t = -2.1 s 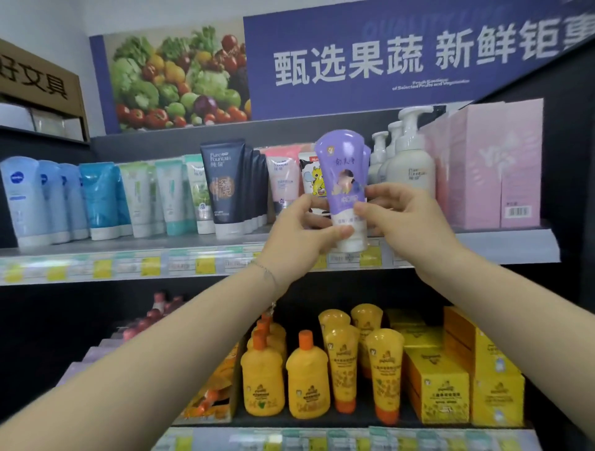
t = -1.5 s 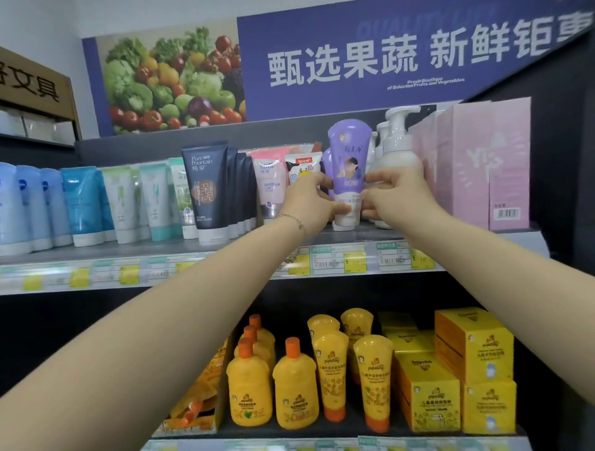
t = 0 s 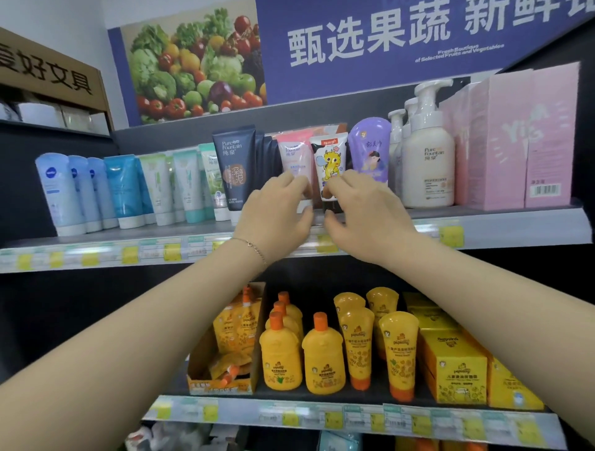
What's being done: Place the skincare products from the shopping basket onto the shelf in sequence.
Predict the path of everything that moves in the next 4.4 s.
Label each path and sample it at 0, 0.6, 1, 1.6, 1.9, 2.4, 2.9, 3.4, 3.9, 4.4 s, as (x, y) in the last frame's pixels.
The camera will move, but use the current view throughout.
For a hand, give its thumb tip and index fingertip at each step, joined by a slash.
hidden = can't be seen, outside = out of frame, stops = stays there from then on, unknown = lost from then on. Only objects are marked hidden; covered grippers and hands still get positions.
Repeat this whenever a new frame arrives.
left hand: (312, 204)/(309, 194) (196, 297)/(198, 287) (166, 362)/(168, 352) outside outside outside outside outside outside outside
right hand: (330, 208)/(331, 197) (224, 298)/(229, 293) (182, 381)/(183, 369) outside outside outside outside outside outside outside

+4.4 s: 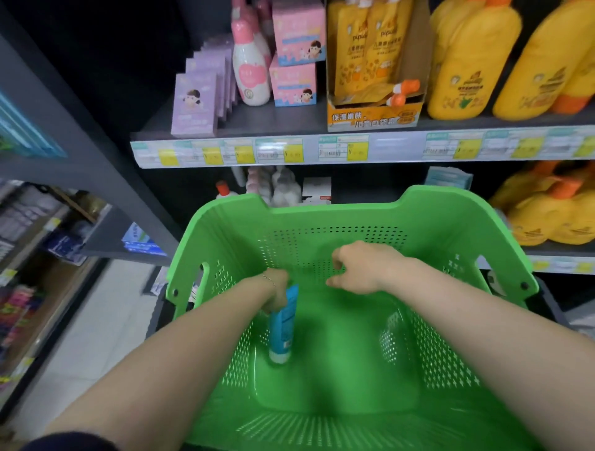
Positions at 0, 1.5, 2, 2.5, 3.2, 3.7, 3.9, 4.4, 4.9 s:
teal-blue tube with white cap: (283, 323) (268, 38) outside hidden hidden outside outside outside outside
left hand: (272, 306)/(277, 298) (286, 144)/(274, 98) outside outside unknown
right hand: (325, 279)/(335, 266) (294, 114)/(286, 80) outside outside unknown

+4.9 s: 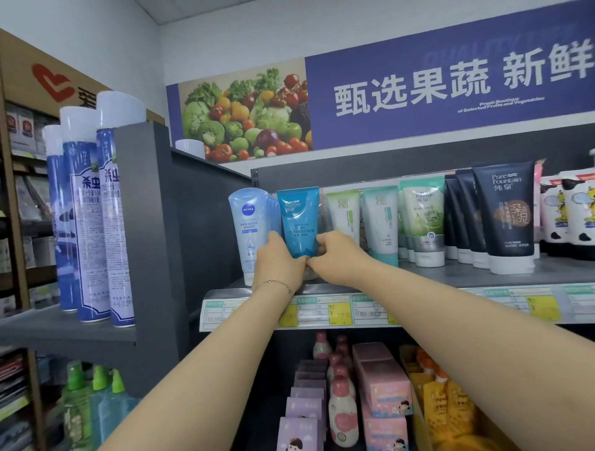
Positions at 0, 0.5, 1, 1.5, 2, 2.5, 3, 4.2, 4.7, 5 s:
left hand: (306, 252)/(288, 244) (338, 241)/(331, 245) (557, 233)/(537, 237) outside outside outside outside outside outside outside/(594, 221)
right hand: (308, 260)/(305, 252) (400, 243)/(403, 253) (576, 224)/(589, 232) outside outside outside outside outside outside/(594, 245) outside

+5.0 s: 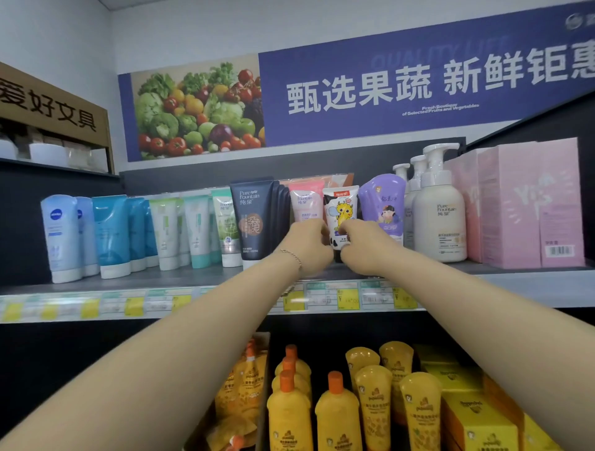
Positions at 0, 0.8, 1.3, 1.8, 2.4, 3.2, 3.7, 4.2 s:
left hand: (328, 243)/(329, 231) (305, 248)/(308, 248) (317, 239)/(321, 239) (251, 263)/(236, 245) (262, 270)/(266, 245) (205, 259)/(202, 249) (197, 259)/(202, 246) (213, 257)/(217, 226)
right hand: (345, 246)/(337, 235) (301, 225)/(311, 227) (305, 208)/(304, 221) (258, 245)/(285, 225) (240, 247)/(271, 231) (238, 244)/(260, 249) (210, 255)/(208, 259) (224, 247)/(246, 221)

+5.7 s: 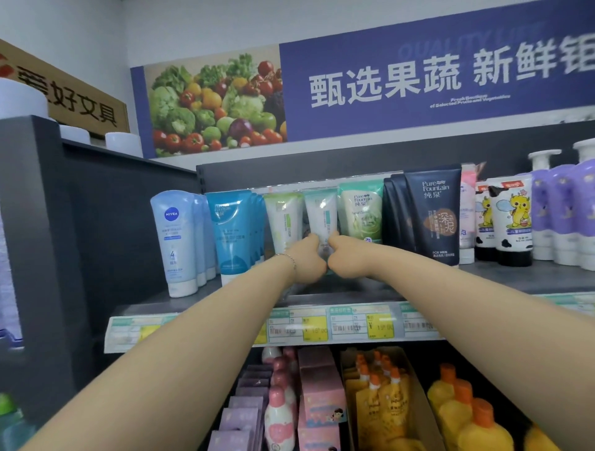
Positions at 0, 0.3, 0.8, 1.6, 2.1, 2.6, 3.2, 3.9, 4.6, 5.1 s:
left hand: (323, 264)/(319, 250) (325, 262)/(323, 258) (289, 266)/(281, 260) (282, 266)/(278, 231) (253, 256)/(261, 249) (238, 274)/(228, 248) (245, 271)/(235, 246) (166, 281)/(146, 276) (183, 277)/(181, 253) (189, 272)/(182, 247)
right hand: (334, 259)/(334, 242) (329, 259)/(327, 254) (323, 257)/(325, 260) (288, 274)/(296, 234) (281, 259)/(283, 240) (222, 249)/(238, 232) (228, 257)/(241, 231) (202, 258)/(210, 261) (163, 267)/(178, 259) (169, 264)/(188, 250)

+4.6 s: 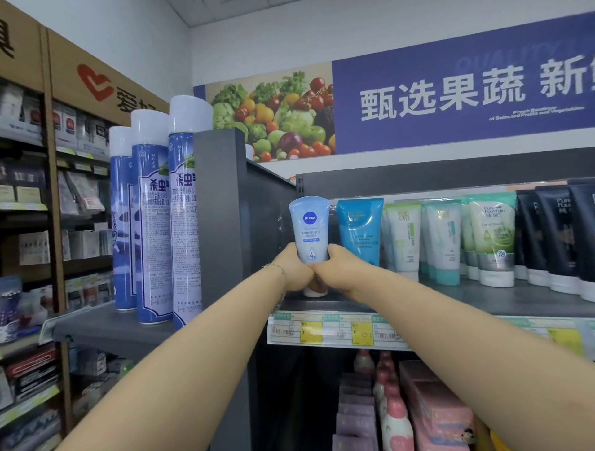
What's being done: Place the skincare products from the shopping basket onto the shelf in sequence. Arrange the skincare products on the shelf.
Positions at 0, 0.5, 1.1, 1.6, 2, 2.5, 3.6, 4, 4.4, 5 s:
left hand: (323, 278)/(315, 255) (325, 274)/(310, 250) (321, 277)/(293, 253) (375, 324)/(367, 299) outside outside unknown
right hand: (301, 267)/(307, 260) (304, 265)/(313, 253) (324, 264)/(334, 254) (407, 307)/(400, 291) outside outside unknown

